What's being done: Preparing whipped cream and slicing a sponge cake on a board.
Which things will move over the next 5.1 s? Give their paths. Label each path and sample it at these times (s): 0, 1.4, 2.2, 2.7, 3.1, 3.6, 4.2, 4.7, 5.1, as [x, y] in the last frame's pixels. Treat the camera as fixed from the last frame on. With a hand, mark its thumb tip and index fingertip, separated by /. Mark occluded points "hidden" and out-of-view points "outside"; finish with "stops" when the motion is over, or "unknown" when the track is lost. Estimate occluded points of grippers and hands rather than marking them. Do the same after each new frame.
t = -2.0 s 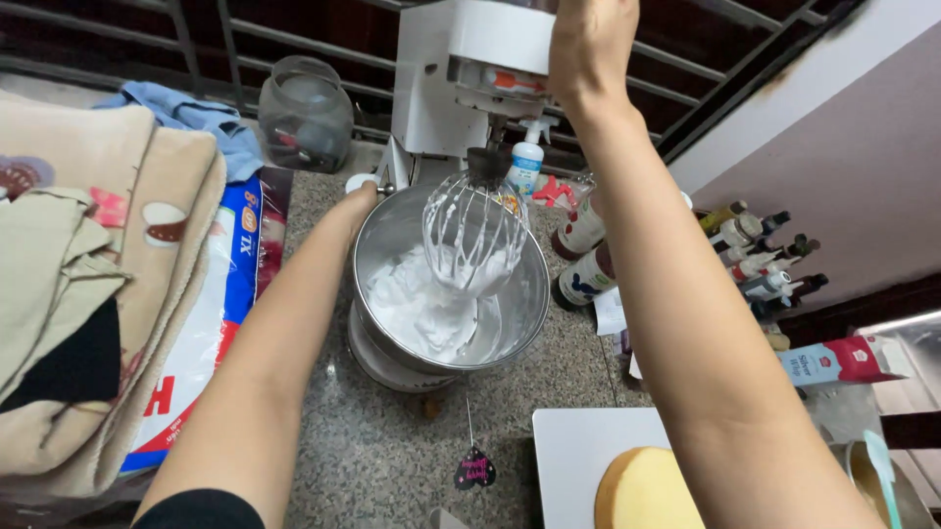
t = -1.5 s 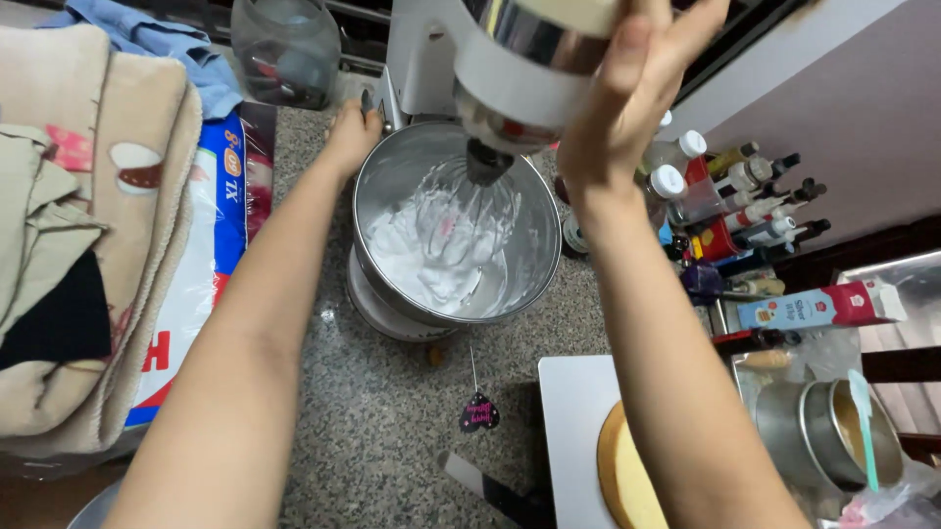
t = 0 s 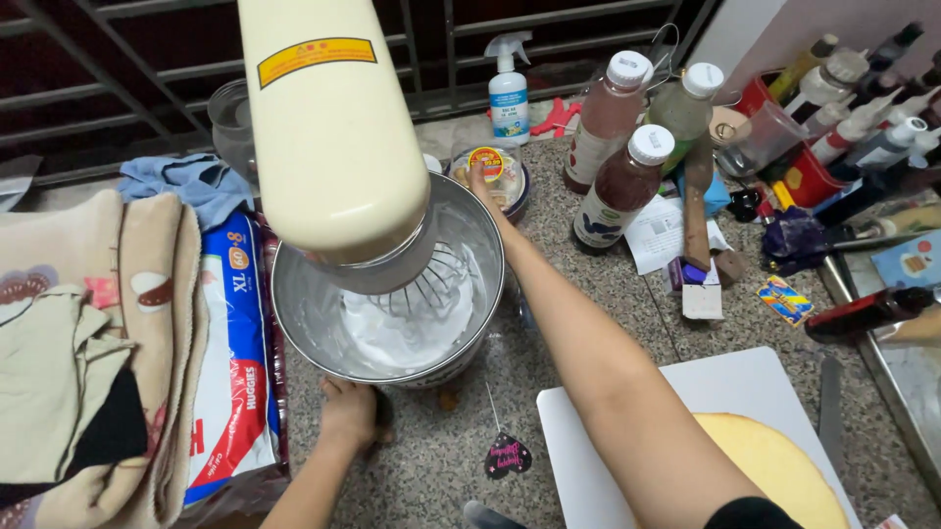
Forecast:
left hand: [385, 440]/[349, 367] [394, 438]/[350, 372] outside outside outside outside outside outside outside
right hand: [481, 160]/[457, 165] [555, 221]/[555, 204] outside outside outside outside outside outside outside

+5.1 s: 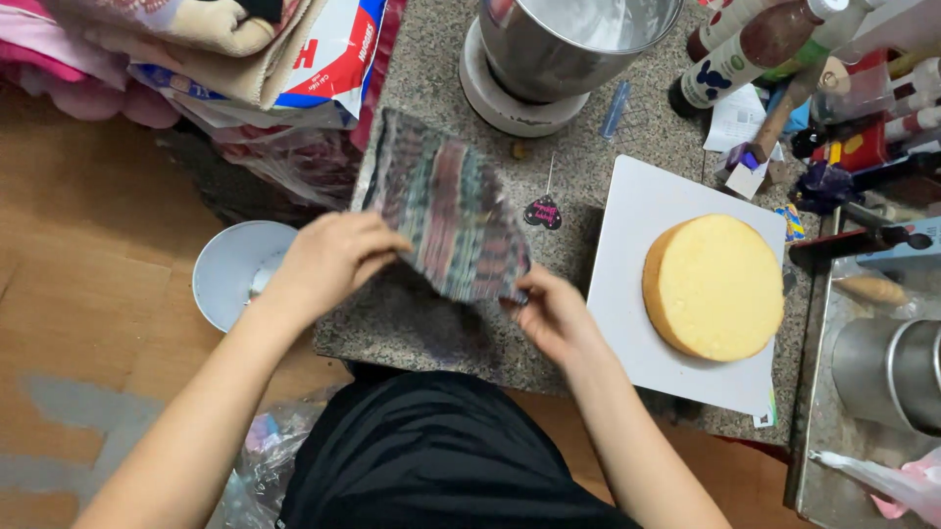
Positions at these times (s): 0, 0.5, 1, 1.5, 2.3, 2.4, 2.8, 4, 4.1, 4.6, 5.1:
dark patterned cloth: [444, 213] [419, 266] [420, 247] [416, 250] [406, 258] [408, 258] [367, 243] [443, 302] [475, 325] [522, 337] [488, 325]
wood-handled icing spatula: [539, 270] [539, 270] [539, 270] [539, 270] [539, 270] [539, 270] [539, 270] [539, 270] [539, 270] [539, 270] [600, 376]
left hand: [391, 262]/[401, 247] [387, 240]/[385, 222] [426, 267]/[422, 225] [408, 273]/[404, 230] [355, 288]/[340, 254] [350, 287]/[339, 257] [324, 277]/[315, 247] [461, 316]/[464, 273] [491, 334]/[491, 291] [553, 330]/[538, 291] [530, 334]/[512, 298]
right hand: [520, 281]/[514, 259] [512, 264]/[506, 264] [440, 257]/[445, 222] [432, 277]/[452, 232] [456, 268]/[478, 258] [457, 260]/[476, 252] [385, 250]/[397, 217] [509, 395]/[511, 374] [525, 427]/[527, 404] [655, 466]/[652, 454] [631, 434]/[640, 412]

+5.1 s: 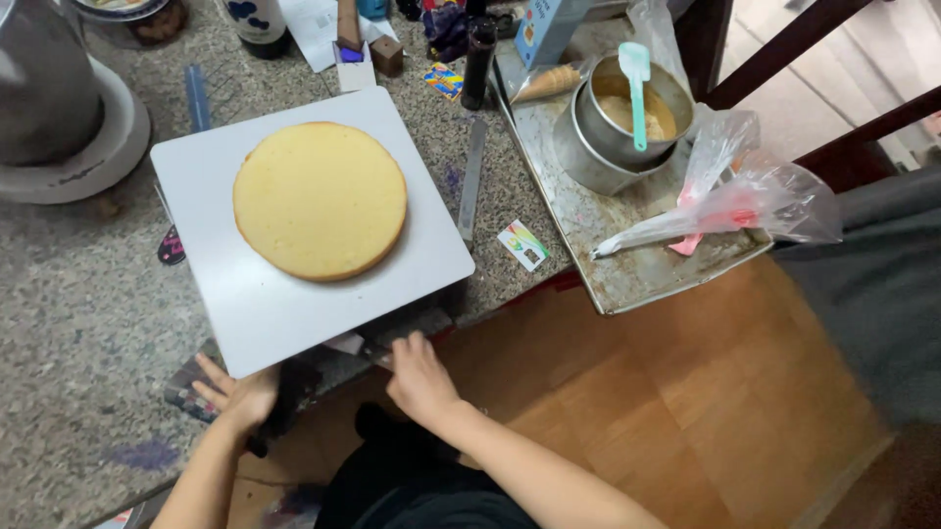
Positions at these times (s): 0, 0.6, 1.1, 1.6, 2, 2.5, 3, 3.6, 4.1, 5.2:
dark patterned cloth: [203, 386] [187, 366] [198, 388] [218, 395] [200, 392] [225, 381] stops
wood-handled icing spatula: [350, 345] [529, 308] [518, 195] [518, 186] stops
long serrated cake knife: [470, 198] [470, 198] [470, 198] [486, 183] [484, 209] [427, 149] [398, 119] [405, 112] [407, 112] [441, 136]
white square cake board: [312, 228] [312, 228] [312, 228] [312, 228] [312, 228] [320, 226] [306, 213] [301, 202] [299, 197] [281, 192]
round yellow sponge cake: [321, 200] [321, 200] [321, 200] [321, 200] [321, 200] [327, 201] [313, 192] [307, 184] [310, 178] [292, 176]
left hand: [285, 354]/[255, 334] [296, 353]/[240, 322] [296, 365]/[244, 341] [300, 374]/[236, 350] [286, 369]/[234, 344] [209, 270]/[211, 253] [214, 264]/[202, 242] [209, 261]/[194, 236] [413, 335]/[382, 295] [448, 285]/[429, 244]
right hand: [403, 375]/[399, 350] [563, 402]/[573, 385] [530, 265]/[545, 240] [484, 274]/[482, 238] [506, 278]/[515, 253] [441, 211]/[449, 206] [425, 198]/[436, 185] [424, 188]/[434, 173] [422, 187]/[431, 174] [457, 213]/[466, 203]

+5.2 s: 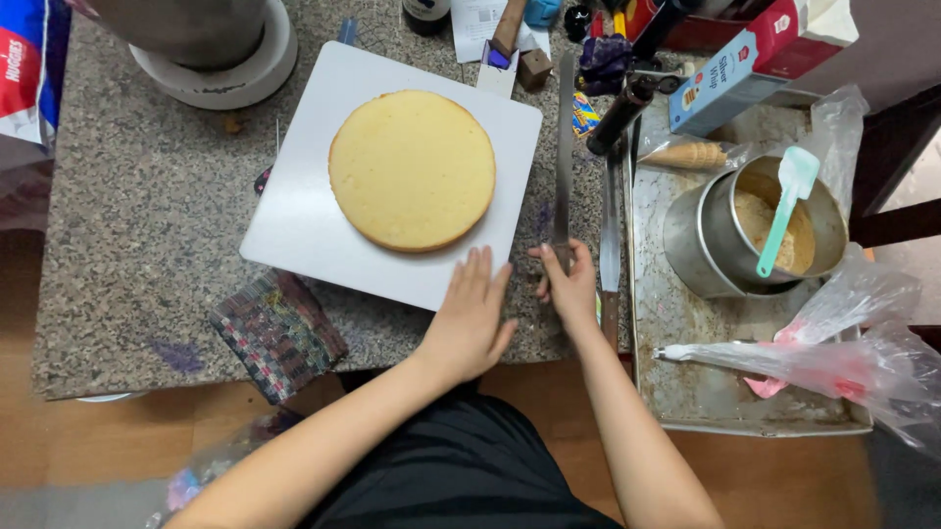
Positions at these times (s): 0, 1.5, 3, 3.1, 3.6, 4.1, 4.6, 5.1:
long serrated cake knife: [563, 176] [533, 180] stops
white square cake board: [394, 179] [398, 192] [411, 195] [413, 193] [410, 196] [405, 202] [413, 191] [414, 199]
round yellow sponge cake: [412, 170] [401, 186] [401, 174] [403, 175] [408, 181] [406, 171] [418, 168] [419, 176]
left hand: [513, 327]/[511, 280] [330, 260]/[293, 218] [289, 191]/[288, 193] [290, 191]/[290, 194] [293, 175]/[286, 177] [296, 203]/[260, 185] [303, 182]/[298, 198] [302, 192]/[304, 201]
right hand: [544, 251]/[555, 244] [536, 187]/[574, 148] [524, 175]/[515, 186] [524, 176]/[516, 187] [523, 209]/[516, 219] [567, 216]/[572, 210] [522, 186]/[519, 196] [521, 190]/[519, 196]

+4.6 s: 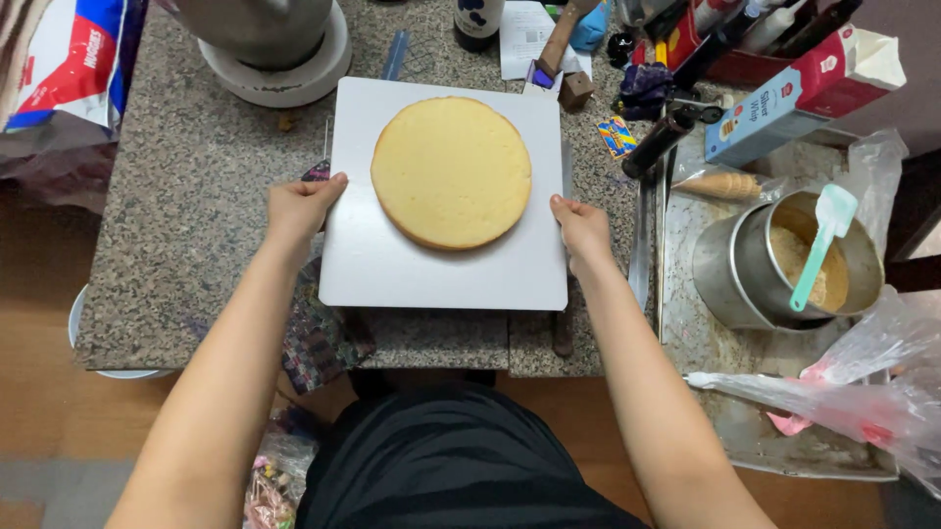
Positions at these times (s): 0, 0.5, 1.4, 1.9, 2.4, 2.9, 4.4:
long serrated cake knife: [566, 184] [566, 184] [566, 184] [566, 184] [566, 184] [614, 224] [613, 203]
left hand: [343, 179]/[336, 194] [341, 188]/[342, 197] [344, 192]/[346, 206] [364, 163]/[334, 128] [487, 176]/[478, 129] [484, 175]/[471, 123] [490, 177]/[479, 128]
right hand: [552, 197]/[549, 206] [551, 201]/[548, 207] [567, 189]/[559, 196] [571, 303]/[580, 293] [602, 328]/[615, 312] [548, 325]/[571, 299] [551, 311]/[551, 286]

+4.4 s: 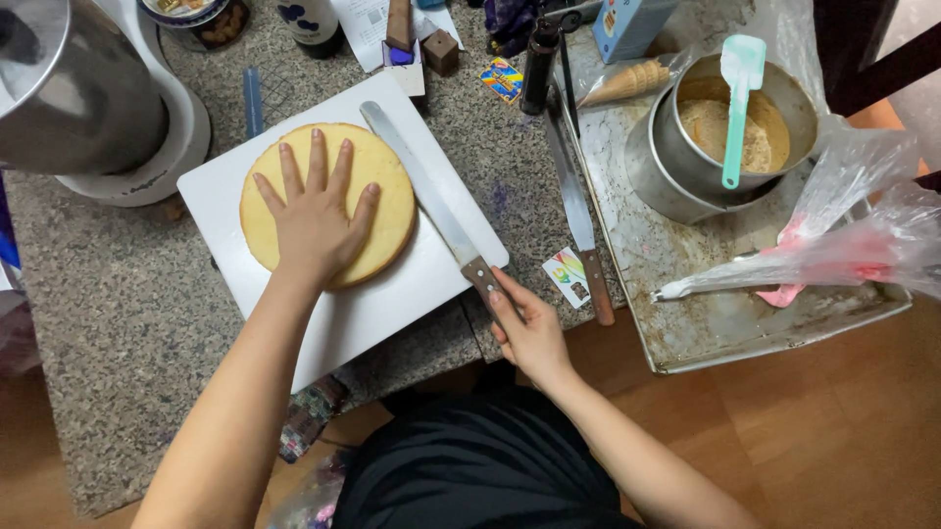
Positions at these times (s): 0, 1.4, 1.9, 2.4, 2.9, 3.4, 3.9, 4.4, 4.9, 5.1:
long serrated cake knife: [438, 213] [280, 318] [271, 335] [263, 353] [244, 376] [203, 402] [185, 396] [176, 386] [121, 349] [371, 277]
round yellow sponge cake: [328, 206] [327, 213] [328, 215] [332, 215] [311, 223] [317, 215] [311, 216] [310, 211] [340, 206] [333, 203]
left hand: [375, 189]/[346, 142] [372, 191]/[342, 148] [372, 189]/[340, 147] [369, 185]/[338, 146] [260, 217]/[198, 195] [281, 260]/[227, 240] [275, 269]/[225, 245] [268, 282]/[220, 257] [272, 338]/[259, 326] [284, 334]/[289, 323]
right hand: [492, 297]/[487, 269] [446, 325]/[441, 295] [420, 316]/[418, 287] [409, 317]/[406, 288] [427, 330]/[422, 299] [420, 350]/[416, 315] [399, 356]/[395, 321] [377, 344]/[369, 313] [448, 334]/[444, 300] [534, 300]/[535, 291]

